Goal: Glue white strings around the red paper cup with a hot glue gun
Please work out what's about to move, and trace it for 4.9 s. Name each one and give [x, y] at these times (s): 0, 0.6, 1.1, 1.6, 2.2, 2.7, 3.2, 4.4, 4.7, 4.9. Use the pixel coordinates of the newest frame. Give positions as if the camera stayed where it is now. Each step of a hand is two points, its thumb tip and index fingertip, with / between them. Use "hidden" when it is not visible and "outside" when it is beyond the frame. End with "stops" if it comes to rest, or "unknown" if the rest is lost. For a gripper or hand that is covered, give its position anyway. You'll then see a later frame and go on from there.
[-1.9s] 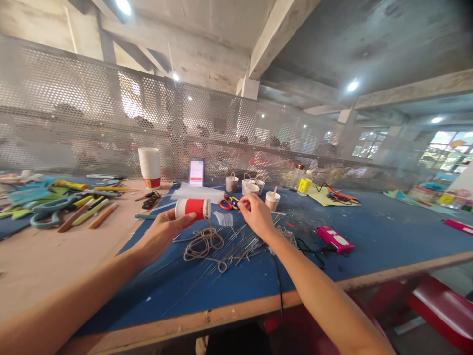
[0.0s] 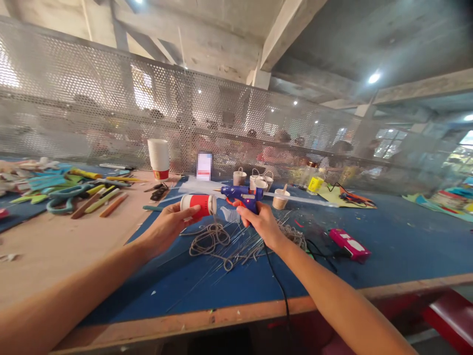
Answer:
blue hot glue gun: [242, 195] [231, 212] [230, 216] [230, 216] [230, 216] [230, 216] [231, 213] stops
right hand: [238, 208]/[233, 208] [227, 223]/[233, 222] [227, 225]/[235, 221] [228, 224]/[236, 223] [227, 225]/[237, 222] [227, 224]/[237, 222] [229, 222]/[238, 222] stops

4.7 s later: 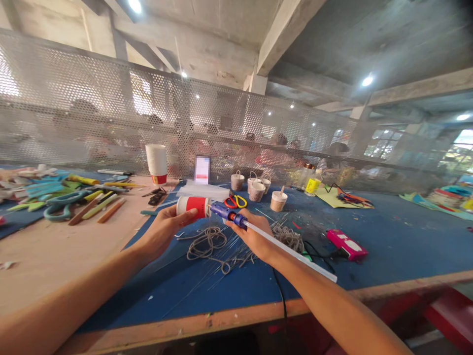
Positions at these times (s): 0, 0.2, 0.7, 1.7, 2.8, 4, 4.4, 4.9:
red and white paper cup: [194, 207] [194, 207] [195, 207] [193, 206] [193, 208] [199, 210] [201, 212] [203, 217]
blue hot glue gun: [229, 214] [229, 214] [231, 214] [239, 200] hidden [253, 208] stops
left hand: [200, 209]/[202, 208] [200, 209]/[202, 208] [199, 212]/[202, 209] [198, 208]/[199, 207] [193, 207]/[195, 202] [201, 212]/[203, 209] [203, 214]/[205, 212] [207, 220]/[211, 219]
right hand: [227, 223]/[237, 223] [227, 223]/[237, 223] [230, 220]/[239, 223] [236, 213]/[242, 222] unknown

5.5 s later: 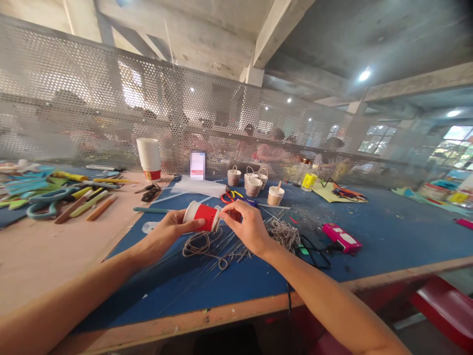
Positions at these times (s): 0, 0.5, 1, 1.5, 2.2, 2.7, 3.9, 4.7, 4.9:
right hand: [221, 213]/[222, 216] [221, 213]/[222, 216] [221, 214]/[222, 217] [222, 213]/[223, 216] [224, 211]/[224, 215] [225, 211]/[225, 215] [225, 212]/[226, 216] [230, 207]/[225, 208] [223, 213]/[221, 205]

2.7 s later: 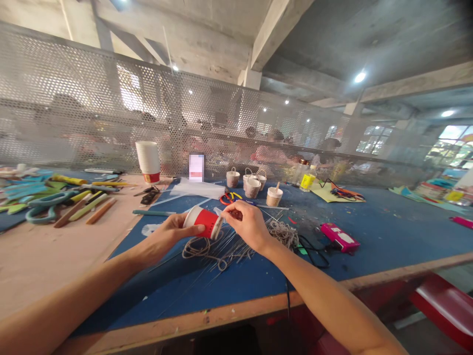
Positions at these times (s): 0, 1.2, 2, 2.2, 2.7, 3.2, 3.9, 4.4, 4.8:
red and white paper cup: [204, 222] [204, 224] [203, 217] [201, 215] [201, 224] [200, 210] [203, 197] stops
blue hot glue gun: [249, 203] [249, 203] [249, 203] [249, 203] [249, 203] [246, 202] [244, 202] [246, 200] [255, 181]
left hand: [207, 226]/[210, 227] [206, 226]/[209, 228] [203, 220]/[209, 217] [201, 217]/[206, 214] [201, 220]/[210, 220] [206, 212]/[210, 210] [210, 197]/[208, 194] [208, 199]/[208, 196] [206, 200]/[207, 197]
right hand: [224, 213]/[224, 216] [224, 214]/[225, 218] [229, 208]/[224, 210] [222, 215]/[220, 207] [219, 215]/[219, 214] [229, 209]/[228, 210] [248, 210]/[255, 210] [248, 205]/[253, 211] [250, 195]/[249, 191]

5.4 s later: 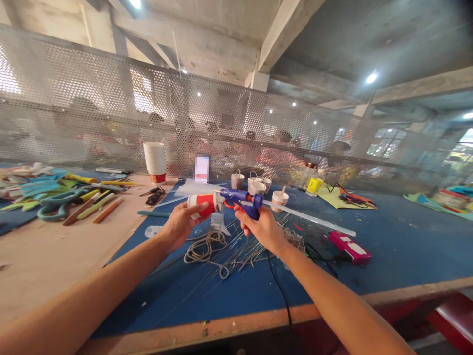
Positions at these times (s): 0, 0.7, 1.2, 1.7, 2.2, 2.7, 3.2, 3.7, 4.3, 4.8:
blue hot glue gun: [243, 200] [235, 208] [235, 209] [235, 209] [235, 208] [236, 207] [237, 207] stops
right hand: [237, 211]/[235, 212] [232, 218]/[238, 217] [232, 219]/[237, 217] [232, 219]/[238, 217] [233, 219]/[238, 216] [234, 218]/[239, 216] [234, 217]/[240, 215] stops

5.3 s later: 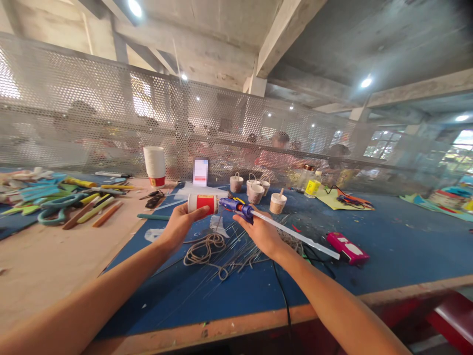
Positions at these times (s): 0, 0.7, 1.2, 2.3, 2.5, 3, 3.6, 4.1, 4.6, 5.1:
red and white paper cup: [203, 204] [198, 205] [197, 206] [208, 208] [208, 209] [214, 215] [218, 221] stops
blue hot glue gun: [237, 208] [242, 201] [251, 203] [255, 214] [255, 214] hidden hidden hidden hidden hidden
left hand: [212, 208]/[211, 205] [206, 204]/[205, 201] [206, 203]/[203, 201] [213, 207]/[215, 203] [215, 208]/[217, 205] [223, 217]/[223, 215] [227, 224]/[227, 223] [228, 227]/[228, 222] stops
right hand: [235, 217]/[240, 214] [237, 212]/[241, 220] [248, 205]/[246, 214] [230, 219]/[232, 215] [225, 226]/[226, 220] [234, 214]/[236, 217] stops

